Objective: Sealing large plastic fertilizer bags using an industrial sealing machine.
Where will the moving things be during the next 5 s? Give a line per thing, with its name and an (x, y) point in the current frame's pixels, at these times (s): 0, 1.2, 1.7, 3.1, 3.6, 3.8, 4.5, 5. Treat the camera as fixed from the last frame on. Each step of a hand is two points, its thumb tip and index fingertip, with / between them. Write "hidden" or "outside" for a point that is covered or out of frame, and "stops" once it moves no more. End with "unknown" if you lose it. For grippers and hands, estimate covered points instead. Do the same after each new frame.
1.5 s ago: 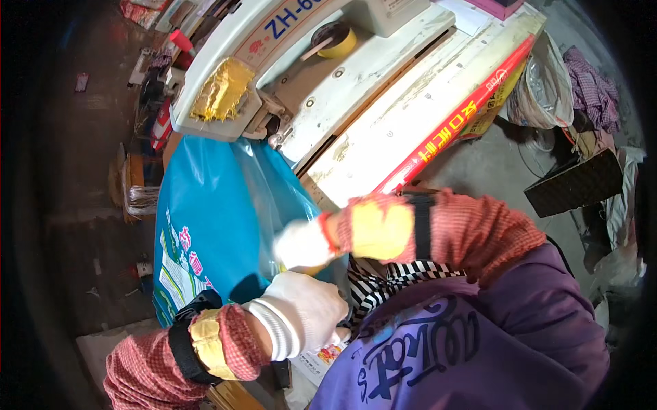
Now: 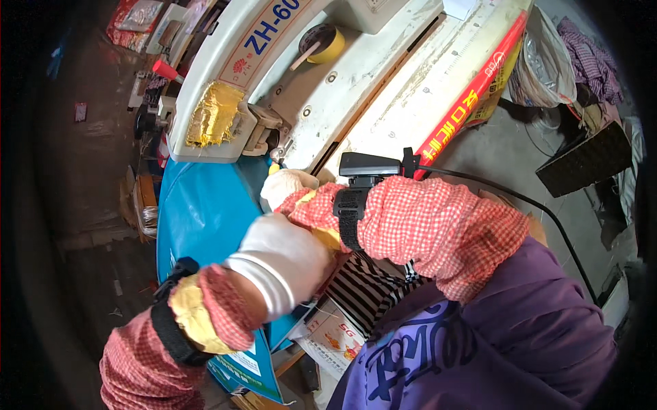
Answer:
teal fertilizer bag with clear liner: (210, 231) (217, 251) (222, 238) (222, 256) (222, 255) (228, 252) (229, 250) (220, 239)
left hand: (301, 272)/(289, 270) (343, 300)/(335, 290) (361, 281)/(350, 282) (282, 191)/(270, 181) (276, 194)/(271, 188) (282, 184)/(277, 180) (308, 223)/(310, 215) (347, 274)/(319, 248)
right hand: (274, 174)/(266, 187) (279, 195)/(276, 191) (289, 201)/(291, 197) (315, 240)/(325, 238) (313, 242)/(322, 242) (296, 207)/(310, 205) (295, 186)/(312, 192) (305, 196)/(327, 191)

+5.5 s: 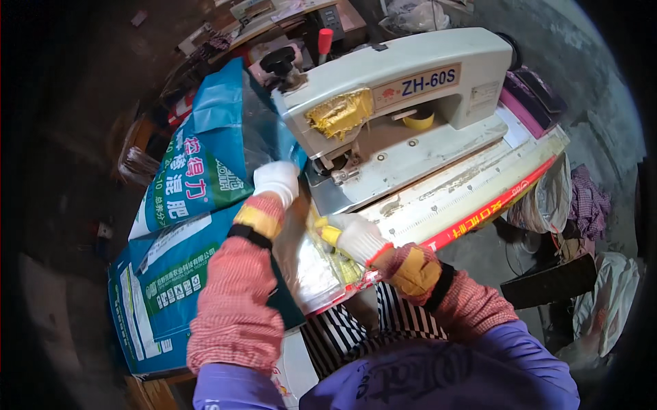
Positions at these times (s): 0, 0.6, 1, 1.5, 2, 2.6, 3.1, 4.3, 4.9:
teal fertilizer bag with clear liner: (210, 164) (203, 189) (183, 185) (188, 234) (212, 265) (227, 269) hidden hidden hidden
teal fertilizer bag with white text panel: hidden hidden hidden hidden hidden (75, 282) (231, 233) (228, 247) (228, 247)
white pen: (404, 115) (404, 115) (404, 115) (404, 115) (404, 115) (404, 115) (409, 118) (419, 241) (372, 228)
left hand: (291, 182)/(287, 182) (150, 281)/(121, 255) (73, 235)/(73, 237) (196, 359)/(185, 340) (182, 385)/(175, 386) (122, 344)/(106, 324) (298, 343)/(298, 334) (351, 267)/(335, 237) (357, 262)/(343, 239)
right hand: (318, 230)/(322, 228) (324, 219)/(320, 199) (308, 221)/(303, 187) (337, 202)/(340, 192) (349, 267)/(334, 255) (380, 208)/(373, 198) (415, 125)/(413, 122) (401, 241)/(394, 234) (355, 246)/(358, 235)

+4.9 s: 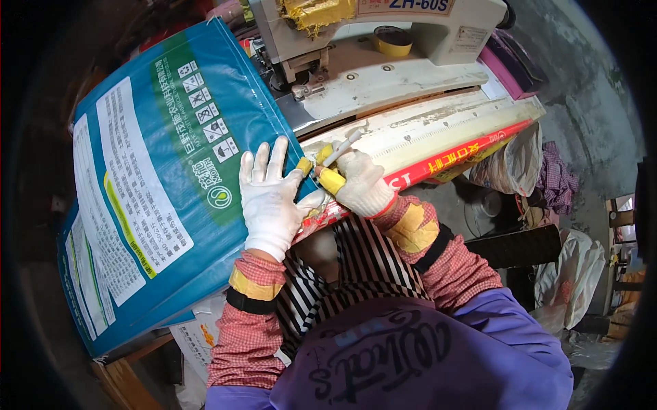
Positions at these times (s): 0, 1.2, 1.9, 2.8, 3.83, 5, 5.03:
teal fertilizer bag with clear liner: hidden hidden hidden hidden (150, 181) (165, 217) (159, 214)
teal fertilizer bag with white text panel: (164, 169) (164, 169) (164, 169) (164, 169) (31, 207) hidden hidden
white pen: (338, 152) (330, 159) (399, 43) (397, 52) stops
left hand: (317, 195)/(301, 167) (316, 194)/(301, 170) (234, 245)/(220, 220) (200, 281)/(183, 253) (78, 323)/(84, 307) (170, 105)/(168, 100) (185, 106)/(183, 111)
right hand: (317, 173)/(319, 163) (316, 180)/(321, 171) (406, 51)/(402, 44) (420, 45)/(423, 43) (272, 153)/(289, 115) (263, 142)/(263, 118) (270, 144)/(268, 122)

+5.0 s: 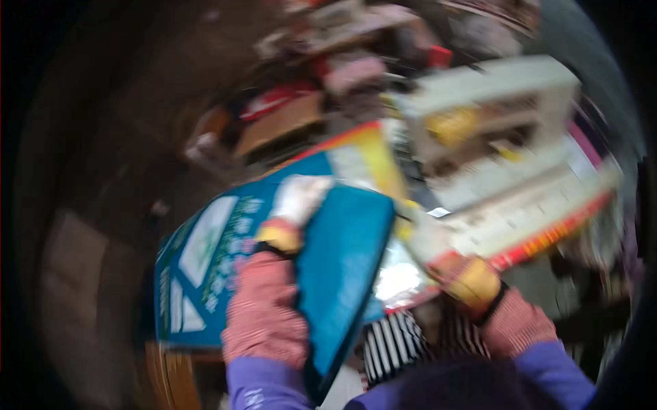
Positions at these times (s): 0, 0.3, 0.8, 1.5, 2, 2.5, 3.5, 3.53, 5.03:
teal fertilizer bag with clear liner: (293, 261) (259, 284) (268, 279) (285, 304) (260, 337) (261, 326) (271, 344) (271, 350) (313, 380)
left hand: (329, 181)/(325, 183) (328, 192)/(323, 212) (310, 184)/(313, 204) (239, 355)/(221, 353) (296, 401)/(298, 398) outside/(261, 394) (363, 401)/(362, 400) (371, 404)/(368, 403) (371, 403)/(372, 404)
right hand: (398, 223)/(396, 203) (383, 249)/(378, 238) (404, 303)/(387, 288) (345, 290)/(331, 271) (336, 332)/(323, 318) (320, 383)/(302, 375) (405, 329)/(390, 317) (401, 343)/(384, 336) (368, 361)/(363, 353)

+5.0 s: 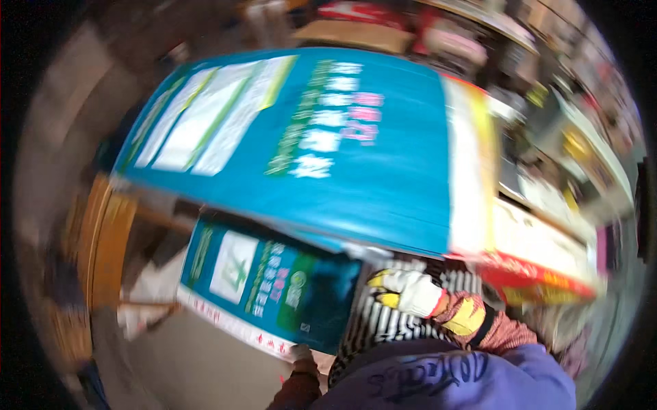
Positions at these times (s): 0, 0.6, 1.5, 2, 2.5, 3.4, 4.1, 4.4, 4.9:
teal fertilizer bag with clear liner: (308, 138) (337, 130) (330, 137) (347, 126) (316, 145) (311, 165) (324, 168) (314, 172) (303, 170)
left hand: (307, 341)/(307, 343) (451, 216)/(447, 204) (447, 215)/(438, 193) (426, 162)/(413, 162) (241, 99)/(227, 105) (493, 97)/(512, 83) (476, 143)/(478, 139) (466, 103)/(466, 96) (452, 31)/(440, 29)
right hand: (382, 297)/(376, 286) (468, 272)/(462, 270) (441, 190)/(440, 197) (462, 199)/(467, 180) (426, 109)/(414, 109) (413, 111)/(412, 101) (380, 189)/(367, 142) (405, 181)/(389, 134) (397, 174)/(390, 144)

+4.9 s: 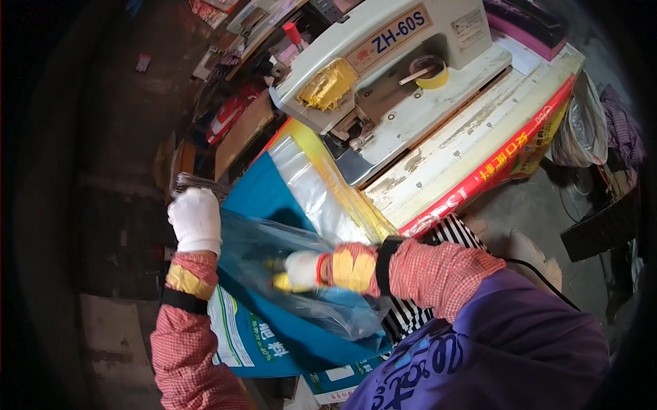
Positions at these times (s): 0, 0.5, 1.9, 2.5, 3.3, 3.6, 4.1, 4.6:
teal fertilizer bag with clear liner: (272, 297) (287, 266) (310, 268) (321, 244) (319, 234) (311, 222) (304, 237) (302, 221)
left hand: (200, 197)/(199, 201) (211, 129)/(213, 126) (288, 135)/(286, 131) (325, 148)/(330, 142) (316, 151)/(317, 151) (273, 97)/(274, 93) (297, 156)/(288, 156) (381, 251)/(353, 194)
right hand: (272, 287)/(268, 263) (375, 302)/(381, 296) (344, 263)/(333, 243) (440, 251)/(438, 227) (439, 229)/(451, 240) (366, 179)/(377, 178) (339, 178)/(336, 177) (348, 178)/(341, 168)

